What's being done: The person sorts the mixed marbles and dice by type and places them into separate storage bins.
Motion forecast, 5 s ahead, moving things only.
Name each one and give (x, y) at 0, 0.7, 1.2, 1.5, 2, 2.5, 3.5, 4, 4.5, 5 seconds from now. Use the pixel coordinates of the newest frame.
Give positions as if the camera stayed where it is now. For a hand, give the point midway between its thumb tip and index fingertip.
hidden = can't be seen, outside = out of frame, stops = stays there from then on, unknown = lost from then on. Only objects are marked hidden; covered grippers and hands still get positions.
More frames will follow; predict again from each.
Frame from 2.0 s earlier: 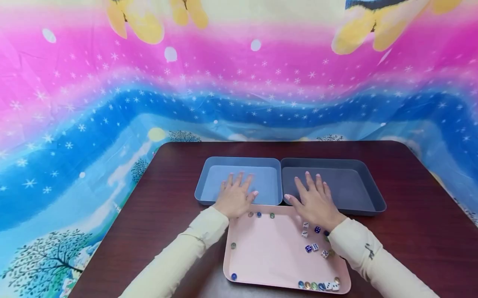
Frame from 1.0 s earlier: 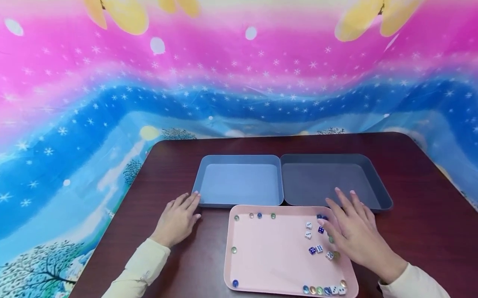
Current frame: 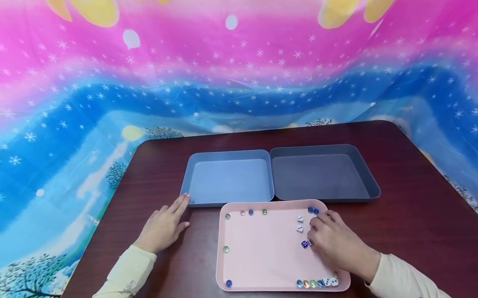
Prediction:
white die: (311, 242) (304, 219) (251, 173) (248, 180) stops
white die: (321, 248) (321, 248) (321, 248) (321, 248) (321, 248) (321, 248) (315, 236) (267, 181) (253, 183) (253, 183)
right hand: (315, 242) (306, 221) (253, 176) (252, 175) (285, 185) (313, 231) (318, 238) (272, 186) (256, 177) (287, 181)

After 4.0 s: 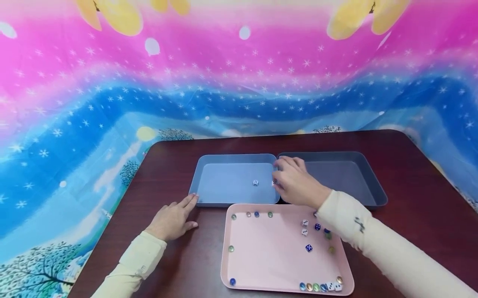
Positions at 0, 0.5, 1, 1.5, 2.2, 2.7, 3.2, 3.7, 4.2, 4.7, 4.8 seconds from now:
white die: (273, 184) (259, 186) stops
blue die: (308, 248) (308, 248) (308, 248) (308, 248) (309, 248) (303, 232) (268, 184) (266, 188) stops
right hand: (279, 188) (263, 179) (293, 184) (310, 228) (315, 250) (308, 234) (272, 189) (267, 183) (290, 201) (306, 228) (307, 231)

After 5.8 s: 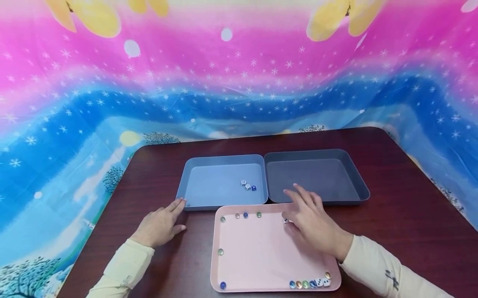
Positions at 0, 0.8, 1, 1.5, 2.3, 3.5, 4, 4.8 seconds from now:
white die: (286, 221) (249, 181) (251, 184) (258, 192) stops
white die: (292, 221) (292, 221) (292, 221) (292, 221) (293, 220) (251, 183) (233, 184) (233, 184)
right hand: (288, 221) (251, 183) (253, 181) (276, 188) (295, 222) (254, 188) (241, 183) (290, 198)

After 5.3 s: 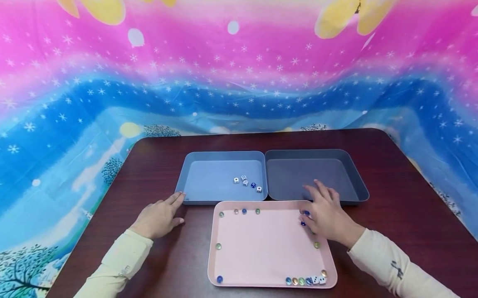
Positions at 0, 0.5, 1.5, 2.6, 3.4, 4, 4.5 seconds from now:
blue die: (303, 223) (304, 221) (278, 196) (239, 195) stops
right hand: (304, 215) (307, 225) (281, 200) (254, 183) (308, 259) (316, 280) (316, 277)

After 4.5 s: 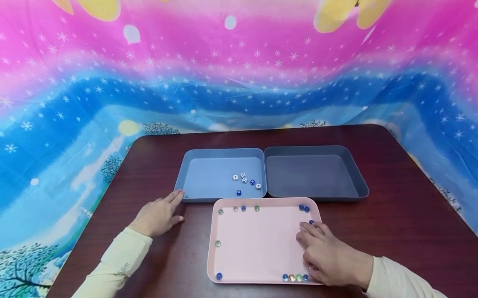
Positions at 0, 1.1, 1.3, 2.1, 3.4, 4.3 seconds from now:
white die: (311, 269) (250, 164) (249, 184) stops
white die: (320, 277) (320, 277) (320, 277) (320, 277) (312, 267) (278, 196)
right hand: (316, 274) (253, 176) (253, 176) (298, 229) (319, 276) (284, 197)

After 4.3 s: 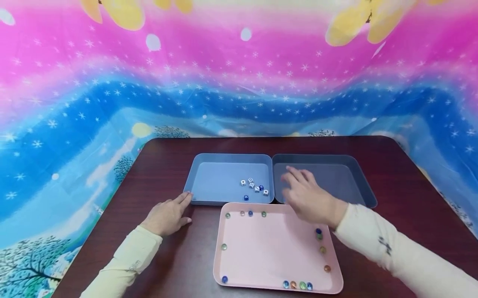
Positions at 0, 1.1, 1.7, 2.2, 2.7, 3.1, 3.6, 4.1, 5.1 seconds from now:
white die: (286, 201) (237, 200) stops
blue glass marble: (318, 231) (318, 231) (317, 228) (315, 227) (309, 196) (289, 176) (282, 165) stops
right hand: (292, 203) (288, 192) (321, 232) (319, 232) (311, 199) (293, 172) (306, 186) (316, 216) (315, 215)

